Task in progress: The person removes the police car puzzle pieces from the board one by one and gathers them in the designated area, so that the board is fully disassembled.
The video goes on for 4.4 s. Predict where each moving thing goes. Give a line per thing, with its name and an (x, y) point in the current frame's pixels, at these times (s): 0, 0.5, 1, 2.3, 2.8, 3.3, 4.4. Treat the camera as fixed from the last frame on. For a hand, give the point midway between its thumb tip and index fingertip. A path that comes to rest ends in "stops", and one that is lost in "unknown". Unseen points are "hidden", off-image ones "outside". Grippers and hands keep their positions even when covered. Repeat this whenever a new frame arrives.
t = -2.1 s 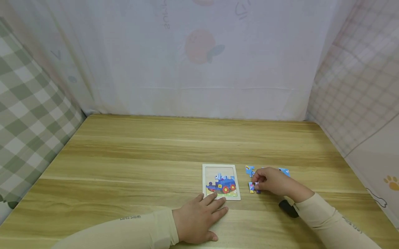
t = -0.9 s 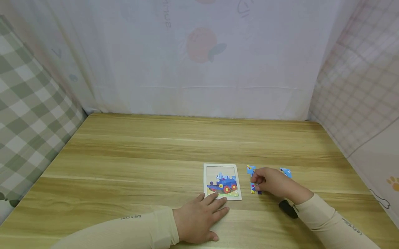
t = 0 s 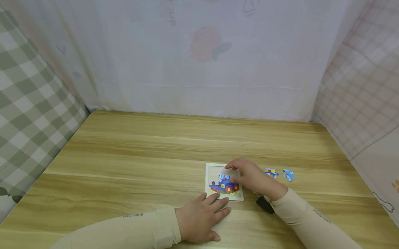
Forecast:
blue puzzle piece with cartoon eye: (223, 182) (223, 182) (223, 180) (223, 179) (223, 178) (224, 177) (252, 170)
right hand: (232, 176) (226, 180) (225, 183) (225, 183) (226, 183) (225, 178) (253, 167)

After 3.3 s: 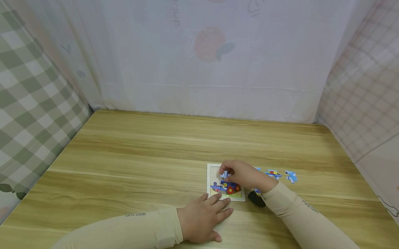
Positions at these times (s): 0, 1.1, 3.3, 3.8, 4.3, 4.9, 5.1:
blue puzzle piece with cartoon eye: (225, 178) (254, 171) (278, 191) stops
right hand: (227, 179) (255, 168) (278, 190) (279, 191) (279, 188) (257, 176) (250, 178)

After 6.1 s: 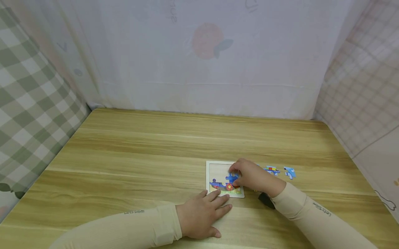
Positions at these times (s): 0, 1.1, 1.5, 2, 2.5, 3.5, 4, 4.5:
blue puzzle piece with red tip: (233, 178) (232, 178) (233, 177) (237, 174) (247, 172) (278, 173) (291, 181) (295, 188)
right hand: (235, 181) (236, 180) (237, 177) (241, 173) (251, 170) (284, 172) (297, 180) (300, 186)

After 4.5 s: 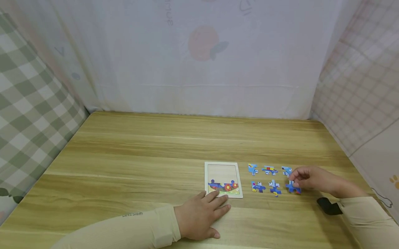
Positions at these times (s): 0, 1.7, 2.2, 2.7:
right hand: (297, 185) (297, 188) (296, 188) (289, 180)

